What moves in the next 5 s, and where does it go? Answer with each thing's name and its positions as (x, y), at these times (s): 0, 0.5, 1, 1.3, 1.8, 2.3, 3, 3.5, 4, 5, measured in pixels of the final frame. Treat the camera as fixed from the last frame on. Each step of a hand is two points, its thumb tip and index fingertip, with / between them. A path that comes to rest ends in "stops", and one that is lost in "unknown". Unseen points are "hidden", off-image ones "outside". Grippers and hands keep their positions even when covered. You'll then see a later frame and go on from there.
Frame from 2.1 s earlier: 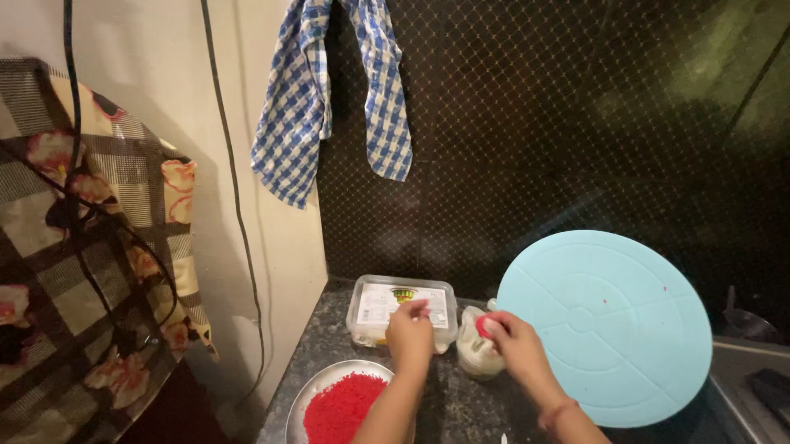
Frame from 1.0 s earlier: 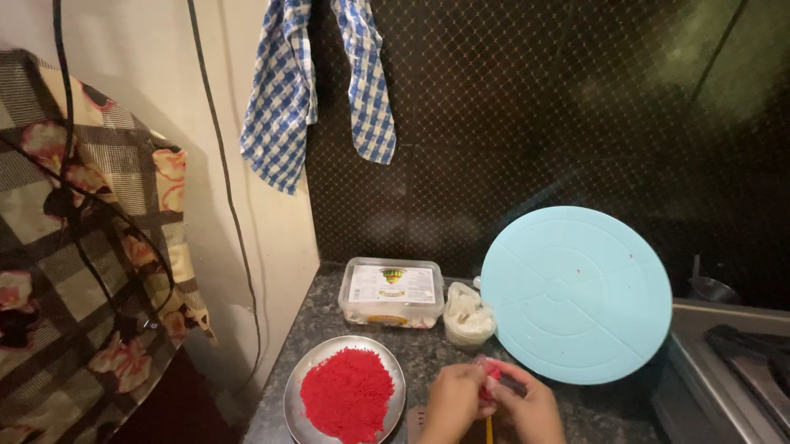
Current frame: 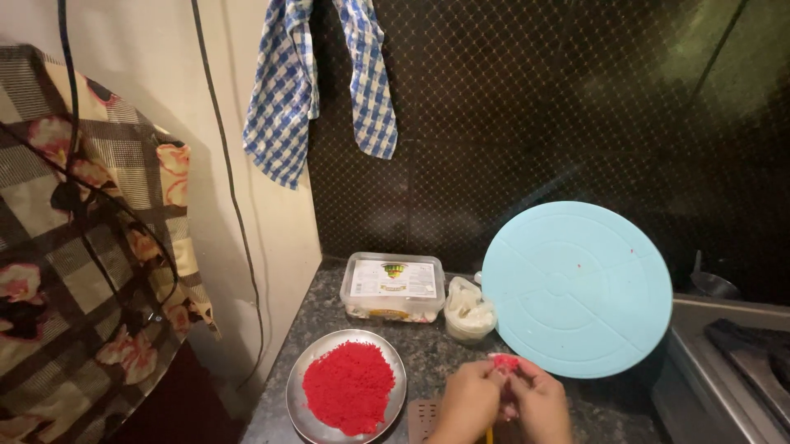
red fondant lump: (504, 363) (494, 374) (480, 374) (489, 379) (484, 356) (502, 363) (491, 368) (488, 352) (484, 373) (459, 391)
yellow modelling tool with white tips: (489, 435) (489, 435) (489, 435) (489, 435) (489, 435) (489, 435) (489, 435) (489, 435) (489, 435) (504, 419)
left hand: (501, 368)/(509, 383) (492, 373)/(496, 373) (481, 359)/(485, 377) (466, 345)/(481, 376) (483, 364)/(489, 373) (488, 351)/(499, 382) (487, 363)/(492, 372) (486, 346)/(500, 364) (485, 348)/(494, 366) (474, 391)/(462, 400)
right hand: (508, 376)/(499, 360) (500, 374)/(491, 349) (508, 380)/(514, 364) (495, 395)/(485, 364) (496, 369)/(481, 355) (508, 355)/(500, 353) (507, 366)/(493, 345) (490, 369)/(485, 355) (494, 374)/(491, 362) (497, 399)/(507, 390)

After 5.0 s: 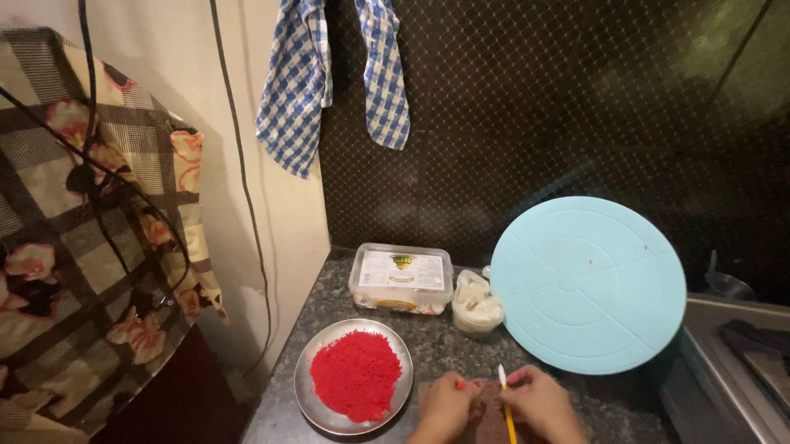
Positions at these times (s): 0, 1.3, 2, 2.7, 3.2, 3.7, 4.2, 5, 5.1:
red fondant lump: (464, 385) (471, 370) (471, 368) (475, 353) (460, 352) (458, 352) (465, 350) (460, 355) (443, 342)
left hand: (479, 386)/(467, 395) (474, 375)/(475, 375) (474, 367)/(474, 381) (454, 350)/(469, 350) (443, 332)/(464, 356) (462, 348)/(478, 357) (459, 343)/(473, 364) (469, 348)/(474, 366) (450, 341)/(453, 350)
right hand: (502, 395)/(512, 386) (486, 379)/(482, 368) (478, 375)/(480, 365) (495, 345)/(472, 349) (467, 355)/(467, 357) (471, 366)/(481, 334) (479, 366)/(476, 350) (470, 373)/(478, 366) (478, 367)/(477, 373)

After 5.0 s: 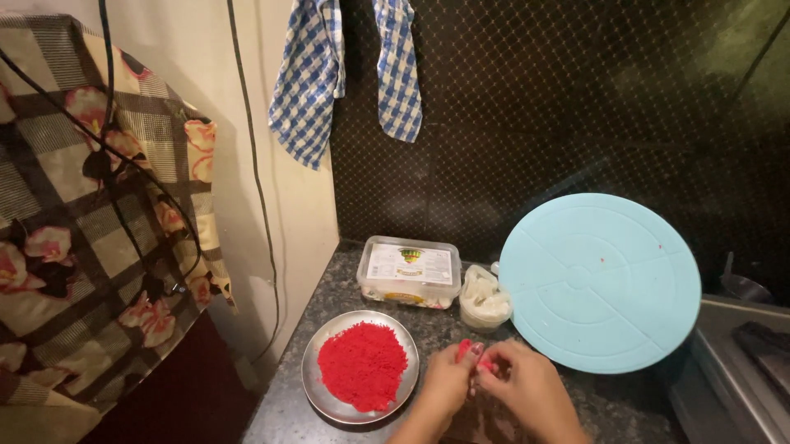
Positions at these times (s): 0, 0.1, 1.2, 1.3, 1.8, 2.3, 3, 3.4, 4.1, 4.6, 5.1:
red fondant lump: (470, 353) (453, 338) hidden hidden hidden hidden hidden hidden hidden hidden hidden
yellow modelling tool with white tips: hidden (529, 403) (529, 403) (529, 403) (529, 403) (514, 384) (491, 340) (495, 347) (496, 348) (499, 333) (515, 344)
small red fondant piece: hidden (477, 363) (475, 379) (475, 378) (474, 374) stops
left hand: (479, 346)/(483, 364) (460, 338)/(462, 347) (460, 367)/(462, 369) (460, 370)/(463, 367) (477, 387)/(472, 367) (469, 382)/(467, 354) (475, 384)/(465, 352) (472, 377)/(466, 353) (484, 380)/(463, 356) (479, 384)/(463, 356) (484, 388)/(464, 356)
right hand: (481, 371)/(489, 365) (489, 365)/(487, 372) (496, 399)/(477, 375) (497, 404)/(474, 373) (509, 364)/(498, 351) (506, 375)/(501, 363) (483, 370)/(478, 363) (485, 379)/(484, 370) (485, 376)/(486, 367) (485, 367)/(486, 359) (494, 354)/(494, 353)

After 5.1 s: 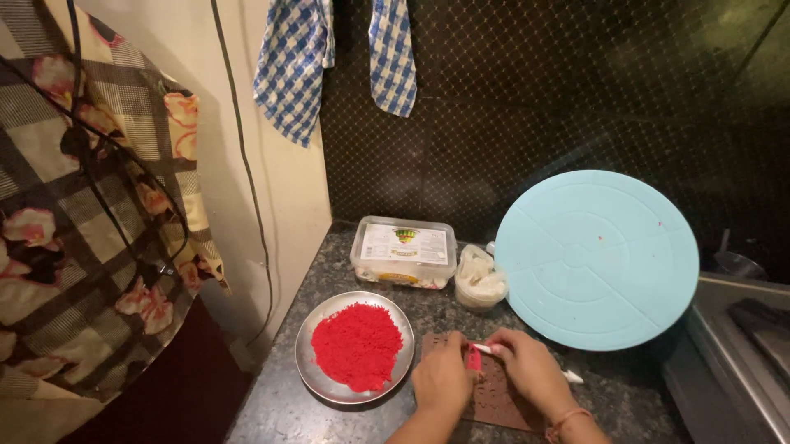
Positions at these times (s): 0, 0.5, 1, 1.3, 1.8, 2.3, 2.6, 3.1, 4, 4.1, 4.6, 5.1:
yellow modelling tool with white tips: (527, 363) (528, 367) (519, 363) (519, 359) (527, 385) (526, 390) (524, 388) (522, 395) (526, 366) (526, 363) (523, 359) (523, 355)
small red fondant piece: (474, 360) (476, 362) (474, 361) (477, 366) (477, 366) (476, 370) (475, 372) (475, 368) (488, 357) (489, 353) (487, 356) hidden
left hand: (482, 381)/(461, 347) (482, 376)/(463, 345) (472, 373)/(459, 345) (476, 378)/(461, 343) (469, 353)/(465, 341) (472, 356)/(459, 341) (471, 357)/(458, 340) (472, 357)/(459, 340) (475, 365)/(459, 341) (474, 366)/(458, 341) (474, 361)/(458, 341) (471, 338)/(471, 348)
right hand: (492, 345)/(492, 343) (477, 354)/(504, 355) (476, 349)/(497, 342) (489, 342)/(500, 340) (496, 376)/(484, 359) (493, 398)/(478, 364) (498, 398)/(480, 370) (494, 400)/(475, 367) (494, 353)/(506, 354) (495, 350)/(502, 352) (495, 352)/(500, 352) (491, 344)/(495, 345)

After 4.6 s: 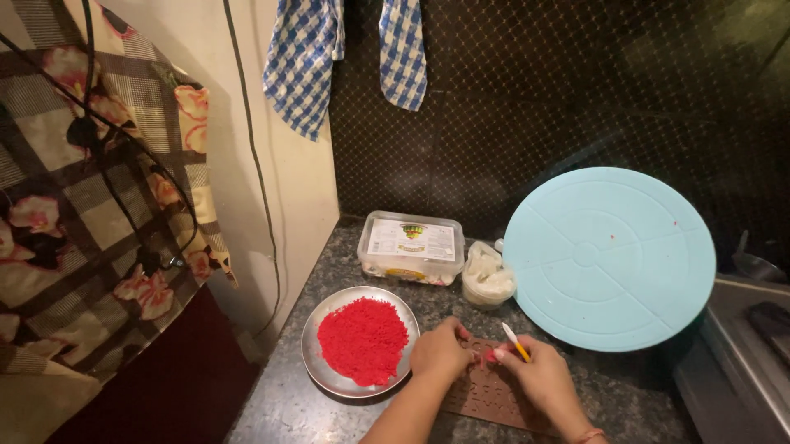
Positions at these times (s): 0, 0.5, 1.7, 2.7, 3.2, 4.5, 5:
red fondant lump: hidden (481, 347) (480, 323) (508, 343) stops
yellow modelling tool with white tips: (527, 359) (525, 352) (528, 332) (524, 390) (524, 385) (527, 385) (524, 376)
left hand: (477, 360)/(461, 339) (474, 338)/(474, 347) (481, 325)/(486, 334) (461, 358)/(446, 347) (466, 357)/(448, 347) (465, 356)/(450, 349) (469, 361)/(451, 351)
right hand: (498, 352)/(503, 353) (494, 343)/(499, 345) (497, 325)/(494, 328) (497, 387)/(469, 357) (507, 382)/(473, 356) (505, 390)/(476, 359) (513, 382)/(488, 348)

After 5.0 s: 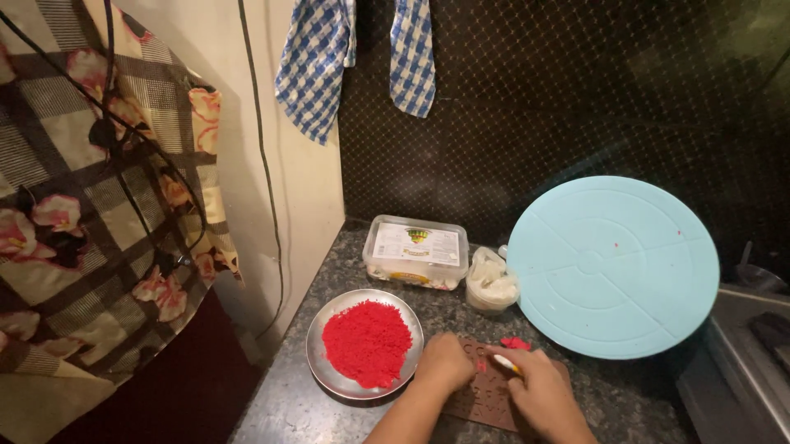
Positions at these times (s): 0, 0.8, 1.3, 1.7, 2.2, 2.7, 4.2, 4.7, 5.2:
red fondant lump: (515, 344) (515, 344) (515, 344) (515, 344) (515, 344) (515, 344) (494, 352) (506, 309) (478, 241)
yellow modelling tool with white tips: (528, 377) (541, 388) (536, 393) (534, 392) (532, 389) (530, 387) (529, 348) (560, 304) (528, 260)
left hand: (474, 362)/(456, 351) (478, 368)/(454, 353) (465, 359)/(453, 351) (468, 359)/(453, 350) (469, 353)/(455, 349) (470, 356)/(455, 352) (472, 329)/(465, 335) (511, 290)/(520, 306) (479, 248)/(487, 250)
right hand: (518, 383)/(493, 349) (523, 393)/(491, 357) (513, 398)/(482, 367) (511, 400)/(480, 363) (506, 403)/(477, 357) (516, 394)/(479, 356) (500, 354)/(502, 345) (512, 309)/(516, 294) (497, 257)/(505, 254)

